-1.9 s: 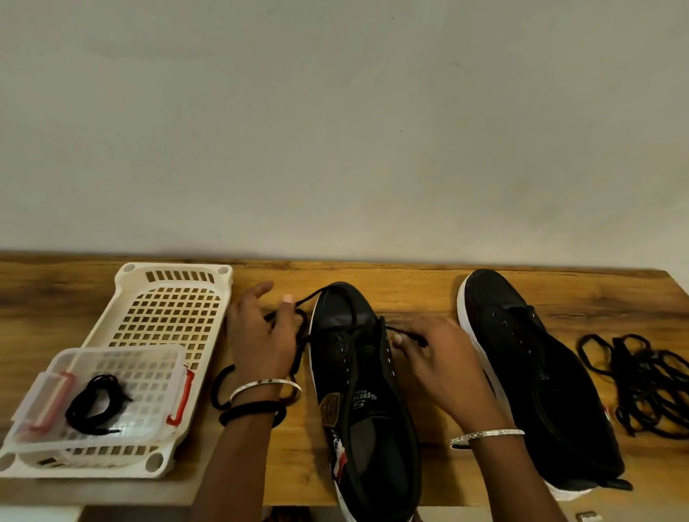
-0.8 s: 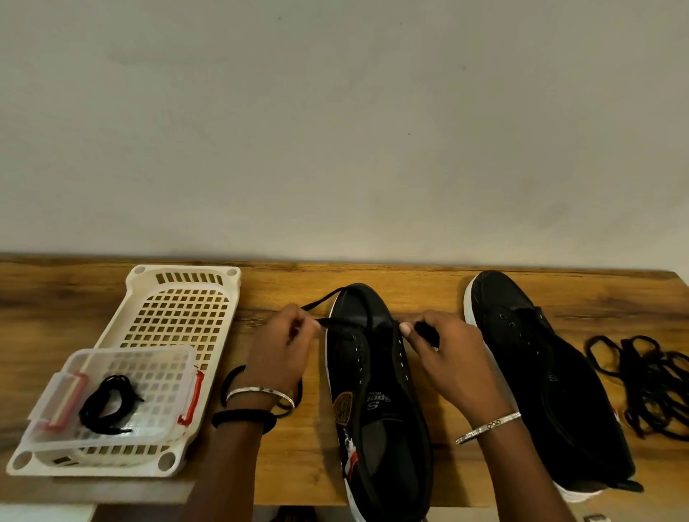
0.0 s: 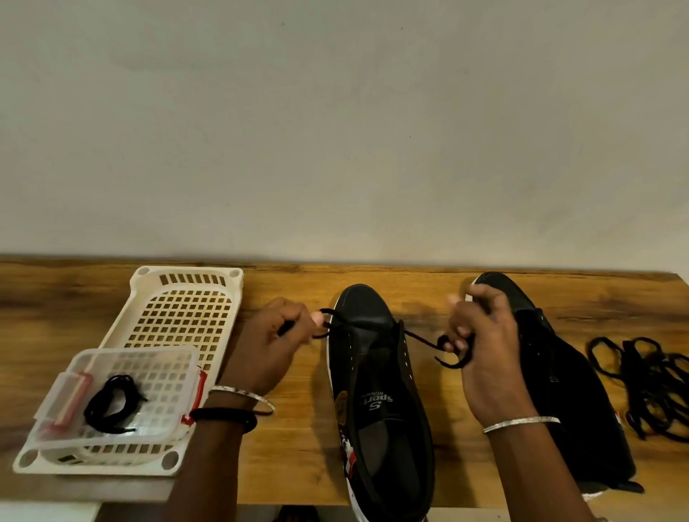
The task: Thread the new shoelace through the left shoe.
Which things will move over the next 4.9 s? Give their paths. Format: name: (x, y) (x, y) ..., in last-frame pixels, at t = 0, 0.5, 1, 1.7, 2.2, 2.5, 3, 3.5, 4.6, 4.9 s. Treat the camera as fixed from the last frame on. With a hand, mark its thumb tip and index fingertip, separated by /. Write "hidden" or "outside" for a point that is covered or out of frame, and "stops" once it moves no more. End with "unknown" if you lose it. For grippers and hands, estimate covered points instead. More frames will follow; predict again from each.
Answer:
black shoelace: (361, 326) (307, 341) (423, 324) (415, 318) (424, 320) (433, 319) (420, 328) (418, 325) (447, 332) hidden
left hand: (320, 315)/(312, 337) (295, 287)/(280, 299) (335, 328)/(324, 337) (397, 360)/(393, 317) (399, 361)/(408, 339) (399, 362)/(410, 341) (260, 326)/(268, 313) (259, 348)/(248, 351) (222, 239)/(233, 207) unknown
right hand: (449, 299)/(461, 294) (403, 325)/(410, 339) (466, 290)/(454, 298) (462, 285)/(452, 289) (498, 280)/(488, 283) (551, 277)/(547, 272) (441, 305)/(460, 251) (466, 354)/(458, 345) (527, 279)/(530, 244) unknown

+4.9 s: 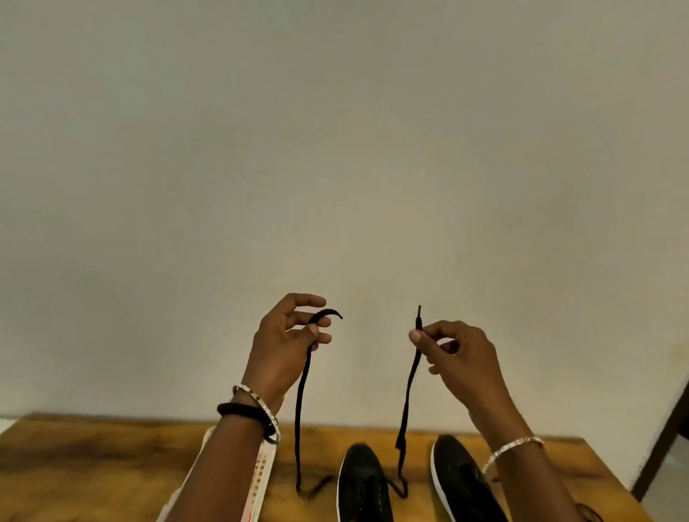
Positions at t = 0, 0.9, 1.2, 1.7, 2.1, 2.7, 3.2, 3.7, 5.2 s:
black shoelace: (403, 436) (398, 301) (406, 373) outside (317, 498) (314, 512) (401, 501) (447, 381) (400, 418)
black sneaker with white sole: (364, 500) (364, 500) (364, 500) (364, 500) outside outside outside stops
left hand: (311, 328)/(326, 308) (379, 186)/(387, 175) (373, 235)/(382, 233) (328, 431)/(343, 416) (386, 503)/(366, 505) (385, 501)/(369, 508) (336, 433)/(349, 424) (383, 228)/(384, 230) (371, 239)/(378, 239)
right hand: (413, 331)/(415, 338) (404, 172)/(404, 177) (412, 222)/(408, 226) (393, 454)/(398, 459) (381, 488)/(382, 493) (408, 478)/(409, 480) (414, 413)/(407, 428) (449, 203)/(438, 208) (428, 235)/(423, 238)

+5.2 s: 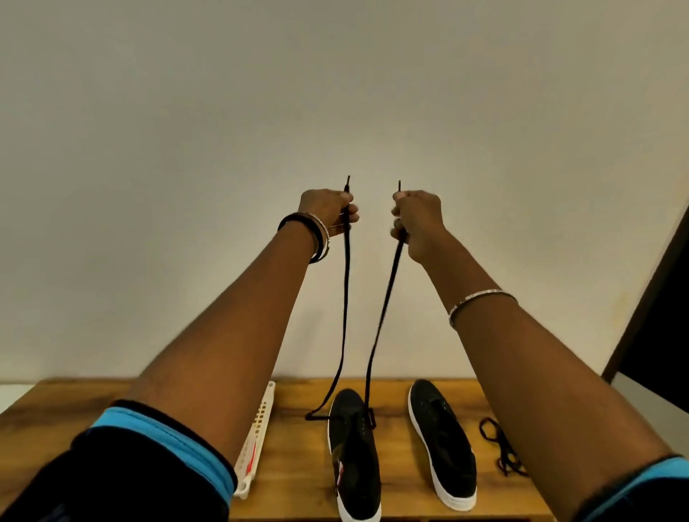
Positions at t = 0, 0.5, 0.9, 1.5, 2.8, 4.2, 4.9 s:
black shoelace: (374, 350) (323, 453) (328, 422) (370, 412) (376, 419) (344, 417) (326, 421)
black sneaker with white sole: (354, 454) (354, 454) (354, 454) (354, 454) (357, 438) (354, 446) (355, 450)
left hand: (347, 203)/(353, 203) (321, 384)/(337, 383) (333, 418)/(333, 411) (335, 417)/(334, 415) (348, 419)/(344, 413) (340, 417)/(343, 411) (303, 397)/(311, 402)
right hand: (398, 198)/(393, 200) (374, 391)/(380, 398) (364, 411)/(363, 412) (374, 410)/(375, 414) (392, 395)/(392, 398) (346, 418)/(347, 412) (348, 428)/(347, 416)

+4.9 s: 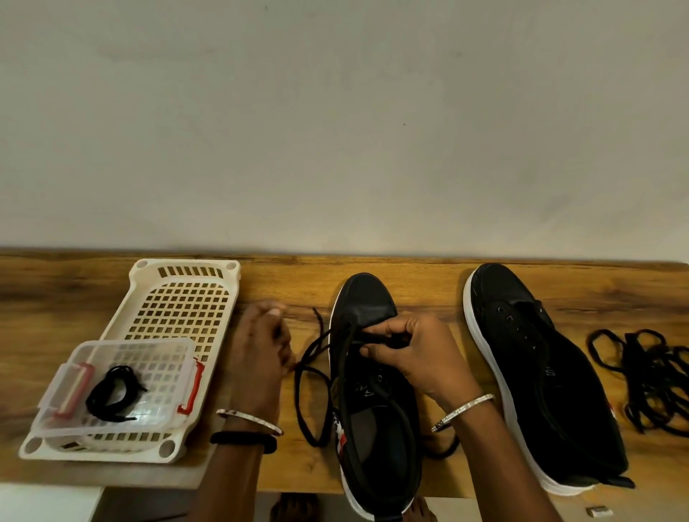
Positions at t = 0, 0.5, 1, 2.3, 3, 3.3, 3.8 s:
black shoelace: (321, 344) (318, 343) (337, 337) (328, 335) (309, 346) (314, 351) (317, 364)
black sneaker with white sole: (375, 394) (375, 393) (375, 393) (372, 394) (368, 396) (369, 397) (378, 379)
left hand: (275, 303)/(289, 314) (267, 297)/(276, 330) (328, 332)/(330, 343) (276, 303)/(281, 324) (330, 339)/(326, 344) (332, 340)/(330, 342) (311, 317)/(315, 327)
right hand: (361, 351)/(360, 331) (359, 352)/(362, 336) (361, 350)/(378, 320) (411, 315)/(416, 277) (366, 338)/(386, 319) (346, 363)/(383, 315) (375, 323)/(398, 299)

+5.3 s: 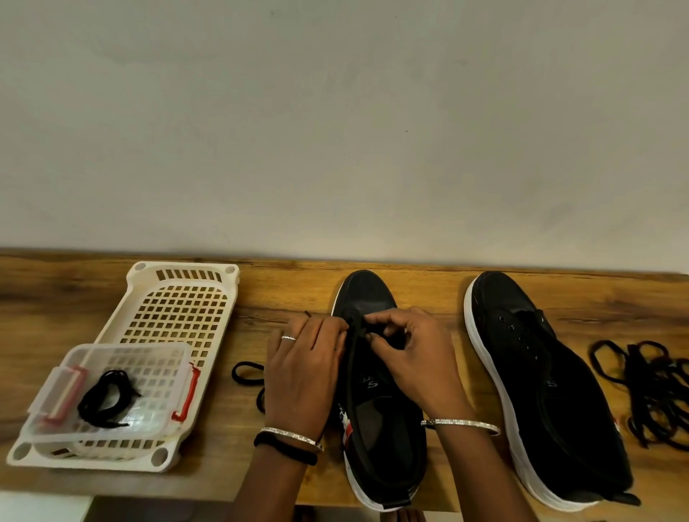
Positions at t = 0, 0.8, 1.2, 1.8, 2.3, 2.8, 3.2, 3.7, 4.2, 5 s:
black shoelace: (256, 375) (259, 375) (262, 376) (316, 348) (314, 362) (322, 383) (356, 337) (377, 335) (373, 334) (343, 335)
left hand: (341, 332)/(341, 329) (337, 321)/(343, 335) (350, 333)/(352, 343) (339, 335)/(335, 331) (317, 311)/(318, 299) (329, 328)/(344, 300) (301, 315)/(299, 319) (326, 312)/(330, 290) (339, 319)/(329, 314) (282, 332)/(267, 308)
right hand: (367, 335)/(362, 315) (369, 337)/(364, 327) (357, 344)/(368, 326) (374, 310)/(377, 314) (363, 331)/(365, 326) (325, 323)/(331, 331) (463, 266)/(454, 288) (427, 288)/(406, 304) (417, 281)/(400, 307) (473, 269)/(446, 270)

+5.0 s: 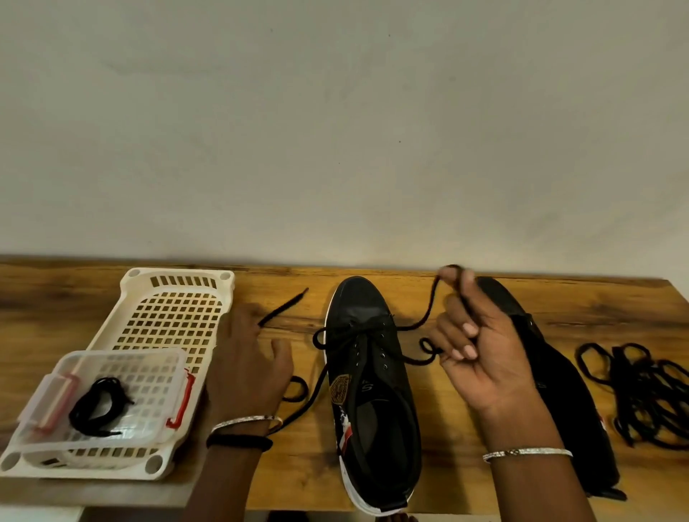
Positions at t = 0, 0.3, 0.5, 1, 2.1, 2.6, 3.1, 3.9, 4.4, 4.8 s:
black shoelace: (339, 339) (276, 382) (335, 312) (321, 316) (305, 315) (307, 314) (297, 316) (280, 320) (281, 335) (282, 335)
left hand: (278, 337)/(264, 313) (366, 327)/(372, 307) (304, 305)/(319, 297) (242, 321)/(248, 299) (351, 328)/(360, 314) (342, 316)/(355, 325) (356, 329)/(363, 318) (316, 312)/(331, 305) (371, 329)/(372, 319) (373, 334)/(369, 333)
right hand: (465, 274)/(439, 275) (372, 310)/(371, 353) (398, 304)/(397, 342) (412, 307)/(403, 341) (389, 302)/(393, 350) (379, 318)/(375, 317) (362, 346)/(359, 331) (368, 373)/(377, 334) (371, 331)/(375, 325) (387, 329)/(377, 333)

